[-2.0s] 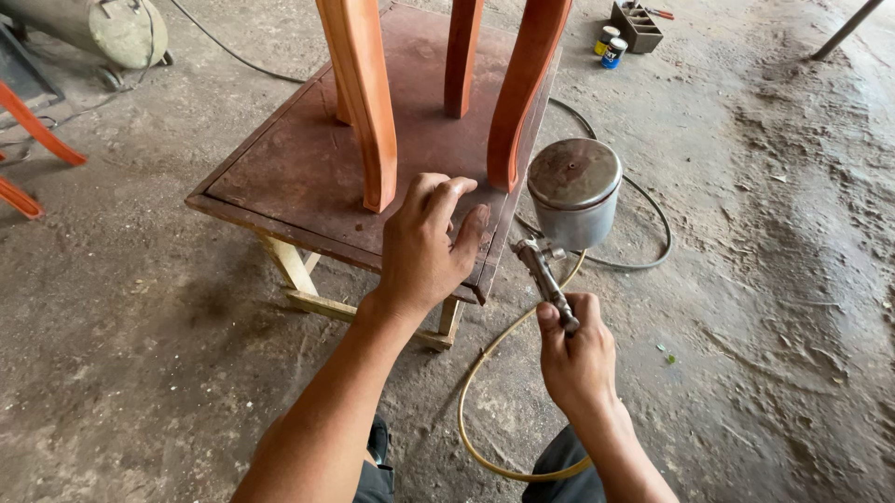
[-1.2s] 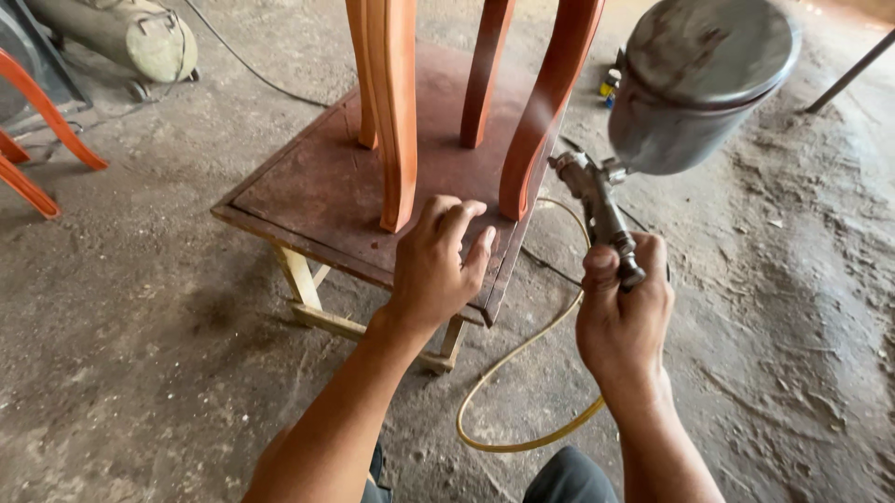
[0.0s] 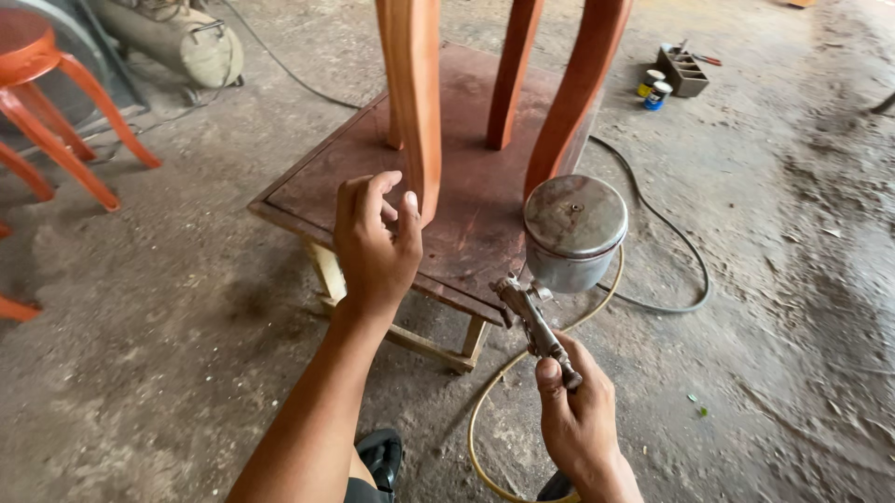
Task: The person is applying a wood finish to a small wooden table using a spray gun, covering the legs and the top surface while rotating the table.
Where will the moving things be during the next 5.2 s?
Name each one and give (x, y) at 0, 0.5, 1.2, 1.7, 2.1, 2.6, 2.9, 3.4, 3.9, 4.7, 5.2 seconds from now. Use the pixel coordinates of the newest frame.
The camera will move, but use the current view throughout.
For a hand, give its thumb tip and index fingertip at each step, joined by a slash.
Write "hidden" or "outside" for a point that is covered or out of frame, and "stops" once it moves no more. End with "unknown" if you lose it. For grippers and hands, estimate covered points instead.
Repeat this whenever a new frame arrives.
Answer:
metal spray gun with cup: (554, 277) (508, 261) (531, 171) (616, 37) (542, 156) (495, 230) (560, 110) (588, 77) (504, 212) (597, 11) (561, 124)
yellow air hose: (473, 419) (465, 425) (444, 421) (421, 401) (442, 414) (463, 410) (442, 405) (443, 397) (454, 408) (450, 387) (450, 402)
right hand: (545, 355)/(548, 332) (503, 328)/(513, 338) (522, 267)/(533, 276) (603, 183)/(585, 147) (537, 262)/(547, 267) (499, 297)/(524, 300) (546, 217)/(549, 231) (576, 191)/(570, 199) (503, 276)/(520, 287) (587, 124)/(582, 124) (550, 223)/(558, 237)

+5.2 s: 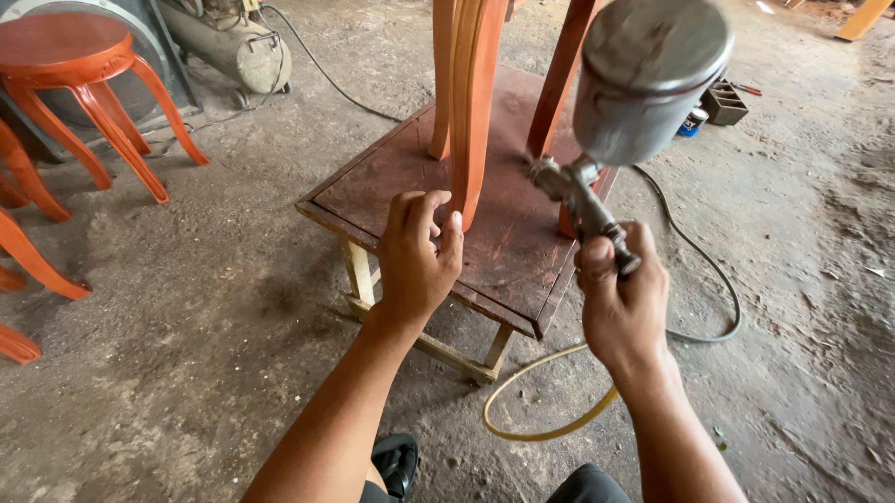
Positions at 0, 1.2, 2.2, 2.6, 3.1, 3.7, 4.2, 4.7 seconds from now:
metal spray gun with cup: (613, 148) (641, 85) (554, 219) (565, 219) (712, 122) (656, 278) (619, 304) (651, 301)
red-orange wooden stool with curved legs: (531, 70) (531, 70) (531, 70) (531, 70) (531, 70) (531, 70) (539, 12) (526, 13)
yellow air hose: (487, 408) (500, 397) (495, 418) (496, 414) (491, 415) (531, 350) (490, 369) (520, 351)
left hand: (456, 216)/(446, 193) (457, 217)/(448, 196) (458, 218)/(447, 196) (458, 214)/(446, 193) (419, 144)/(404, 137) (420, 29)/(408, 21) (447, 14)/(451, 5) (419, 32)/(411, 28)
right hand: (597, 241)/(601, 256) (625, 180)/(627, 202) (551, 277)/(566, 297) (564, 282)/(576, 296) (675, 242)/(633, 223) (605, 312)/(603, 275) (597, 354)/(592, 338) (643, 377)/(613, 365)

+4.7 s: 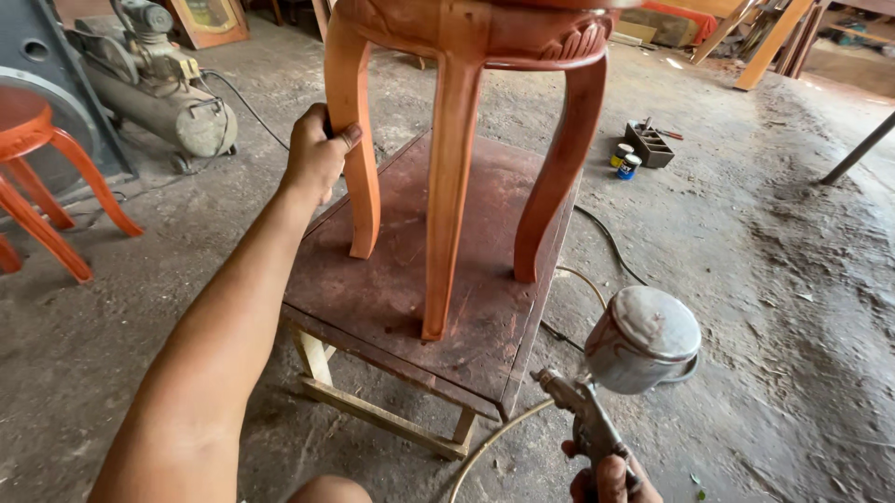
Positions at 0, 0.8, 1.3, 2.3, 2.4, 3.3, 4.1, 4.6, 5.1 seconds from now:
metal spray gun with cup: (613, 374) (647, 364) (593, 383) (721, 278) (678, 290) (619, 297) (685, 257) (593, 318) (655, 250)
red-orange wooden stool with curved legs: (461, 119) (525, 173) (469, 162) stops
yellow air hose: (489, 440) outside outside outside outside outside outside outside outside
left hand: (360, 125)/(352, 121) (409, 274)/(373, 247) (472, 333)/(457, 303) (476, 333)/(465, 304) stops
right hand: (616, 462)/(585, 445) (627, 432)/(610, 444) (582, 456)/(585, 452) (684, 394)/(661, 381) (652, 388)/(641, 389) (609, 379)/(612, 395) (667, 354)/(652, 359) (584, 381)/(594, 396) (646, 331)/(642, 354)

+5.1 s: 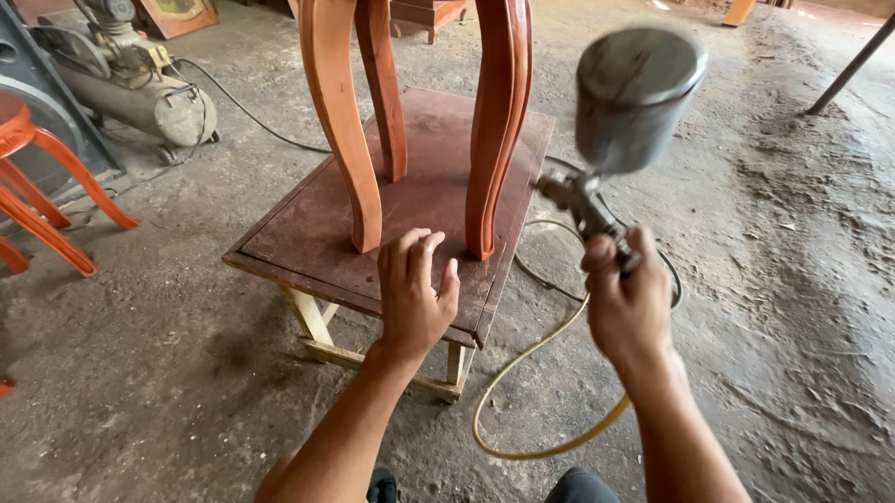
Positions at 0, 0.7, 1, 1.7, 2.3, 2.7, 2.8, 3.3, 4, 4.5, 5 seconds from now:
metal spray gun with cup: (608, 161) (684, 88) (581, 69) (644, 76) (507, 52) (590, 52) (640, 67) (522, 38) (638, 25) (694, 46) (706, 45)
yellow air hose: (475, 419) (445, 412) (440, 421) (431, 429) (444, 423) (437, 434) (430, 436) (453, 419) (441, 433) (446, 434) (452, 430)
left hand: (451, 261)/(438, 234) (427, 254)/(412, 227) (420, 254)/(403, 226) (415, 253)/(396, 225) (410, 252)/(390, 225) (409, 251)/(389, 225) (410, 252)/(390, 224) (405, 251)/(384, 224) (407, 254)/(387, 227) stops
right hand: (602, 237)/(604, 263) (654, 186)/(626, 182) (539, 197)/(534, 196) (600, 196)/(584, 201) (469, 182)/(486, 194) (539, 182)/(541, 193) (587, 195)/(579, 198) (468, 167)/(487, 175) (574, 166)/(568, 165) (644, 161)/(611, 145) (668, 150)/(631, 139)

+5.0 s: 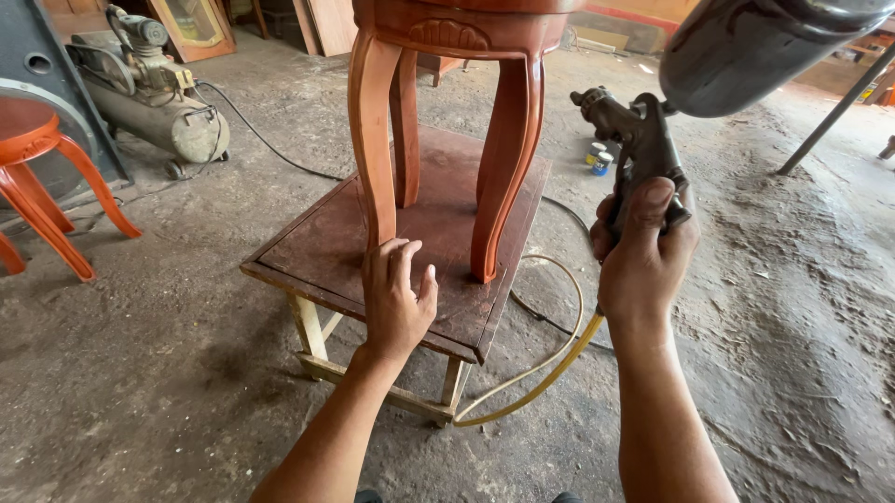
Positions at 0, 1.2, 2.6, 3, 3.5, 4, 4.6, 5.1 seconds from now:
metal spray gun with cup: (692, 101) (527, 271) (472, 160) (460, 197) (460, 193) (502, 112) (469, 251) (470, 222)
red-orange wooden stool with curved legs: (447, 109) (447, 109) (419, 119) (417, 118) (417, 119) (414, 114) (425, 124) (435, 125)
yellow air hose: (473, 419) (465, 448) (429, 446) (442, 448) (440, 452) (433, 414) (447, 440) (451, 439)
left hand: (429, 268)/(415, 241) (422, 262)/(405, 239) (396, 254)/(376, 229) (397, 255)/(377, 231) (396, 254)/(374, 229) (391, 254)/(370, 231) stops
right hand: (664, 179)/(632, 172) (524, 326)/(533, 334) (453, 219)/(480, 231) (450, 237)/(480, 251) (451, 236)/(479, 249) (486, 181)/(497, 198) (473, 310)/(494, 312) (478, 284)/(496, 293)

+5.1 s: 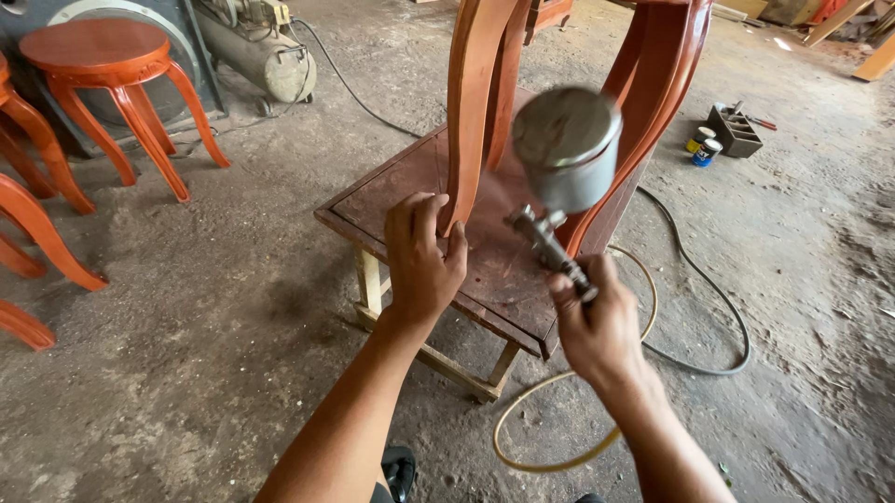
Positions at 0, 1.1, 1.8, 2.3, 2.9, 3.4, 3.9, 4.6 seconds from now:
metal spray gun with cup: (558, 203) (531, 236) (648, 102) (544, 196) (520, 206) (637, 53) (548, 131) (488, 232)
yellow air hose: (496, 430) (499, 429) (506, 411) (491, 427) (493, 428) (498, 403) (491, 422) (499, 431)
left hand: (457, 220)/(444, 196) (458, 222)/(443, 196) (455, 224)/(442, 197) (450, 222)/(437, 196) (446, 221)/(431, 197) (446, 220)/(431, 192) (446, 218)/(431, 192) (436, 218)/(418, 189)
right hand: (555, 274)/(571, 286) (531, 295)/(554, 303) (617, 206)/(628, 209) (541, 271)/(563, 279) (519, 272)/(543, 277) (613, 148)/(626, 166) (546, 213)/(569, 225) (492, 286)/(524, 289)

